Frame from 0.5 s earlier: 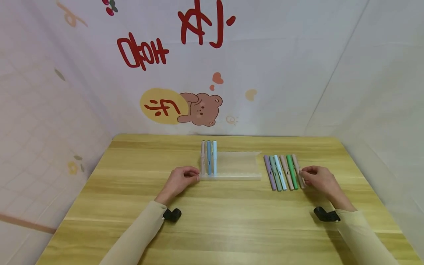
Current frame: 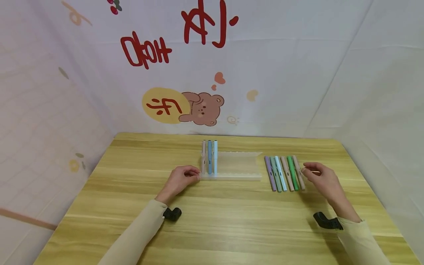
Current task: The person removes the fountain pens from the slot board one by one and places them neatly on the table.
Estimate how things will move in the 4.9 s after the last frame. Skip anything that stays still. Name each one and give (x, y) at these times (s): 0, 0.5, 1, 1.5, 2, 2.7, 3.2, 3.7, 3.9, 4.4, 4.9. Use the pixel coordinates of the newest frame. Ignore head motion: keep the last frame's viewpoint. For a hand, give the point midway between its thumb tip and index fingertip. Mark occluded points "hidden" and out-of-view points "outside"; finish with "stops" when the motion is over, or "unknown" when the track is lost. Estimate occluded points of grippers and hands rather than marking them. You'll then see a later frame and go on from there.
right hand: (305, 167) (290, 161) (266, 163) (244, 166) (230, 167) (218, 164) (216, 160) (215, 159) (215, 160) (217, 158) (221, 154)

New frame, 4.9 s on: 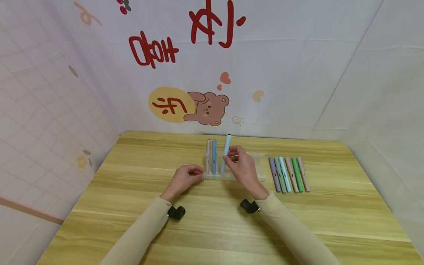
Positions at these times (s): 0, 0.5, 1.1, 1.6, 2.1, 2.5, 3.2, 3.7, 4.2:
pale blue fountain pen: (226, 152) (232, 152) (240, 152) (249, 151) (259, 153) (266, 154) (282, 157) (295, 160) (305, 163)
right hand: (226, 154) (231, 154) (238, 154) (248, 155) (258, 156) (265, 158) (282, 159) (296, 161) (306, 163)

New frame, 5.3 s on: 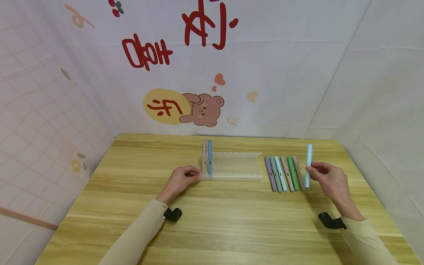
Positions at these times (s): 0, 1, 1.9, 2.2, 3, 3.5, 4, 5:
pale blue fountain pen: (309, 166) (308, 170) (305, 173) stops
right hand: (311, 167) (310, 172) (308, 174) (308, 174) (307, 174) (307, 174) (308, 174) (282, 159)

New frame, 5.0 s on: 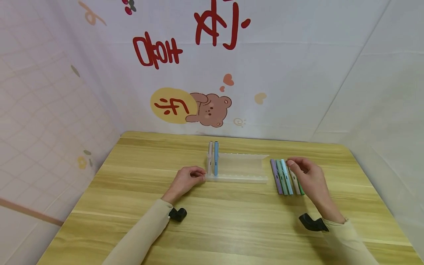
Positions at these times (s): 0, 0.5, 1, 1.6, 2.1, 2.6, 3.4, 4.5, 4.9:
steel blue fountain pen: (216, 159) (216, 159) (216, 159) (216, 159) (216, 159) (216, 159) (217, 158) (221, 153) (223, 152)
right hand: (290, 162) (268, 162) (245, 164) (228, 166) (221, 167) (217, 166) (217, 167) (220, 159) (223, 159)

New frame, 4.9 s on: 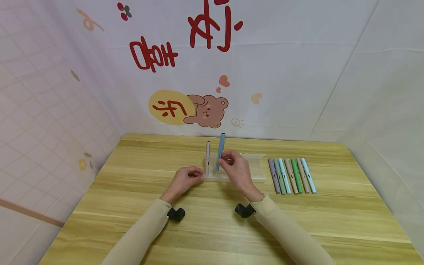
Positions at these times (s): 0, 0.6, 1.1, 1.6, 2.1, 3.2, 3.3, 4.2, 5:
steel blue fountain pen: (220, 152) (228, 151) (238, 151) (250, 151) (261, 152) (286, 154) (288, 154) (312, 156) (321, 163)
right hand: (219, 159) (227, 158) (237, 158) (248, 159) (260, 159) (285, 162) (288, 162) (312, 163) (324, 169)

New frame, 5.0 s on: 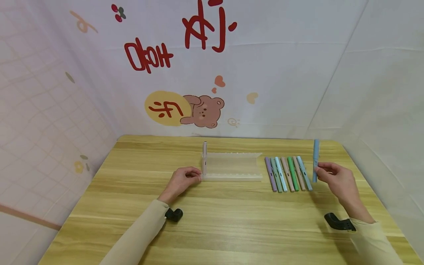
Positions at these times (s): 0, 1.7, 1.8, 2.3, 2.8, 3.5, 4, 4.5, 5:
steel blue fountain pen: (316, 161) (312, 173) (311, 172) (309, 173) (309, 174) (306, 172) (298, 170) stops
right hand: (319, 167) (318, 178) (317, 178) (317, 179) (317, 179) (319, 177) (316, 168) (295, 164) (271, 166)

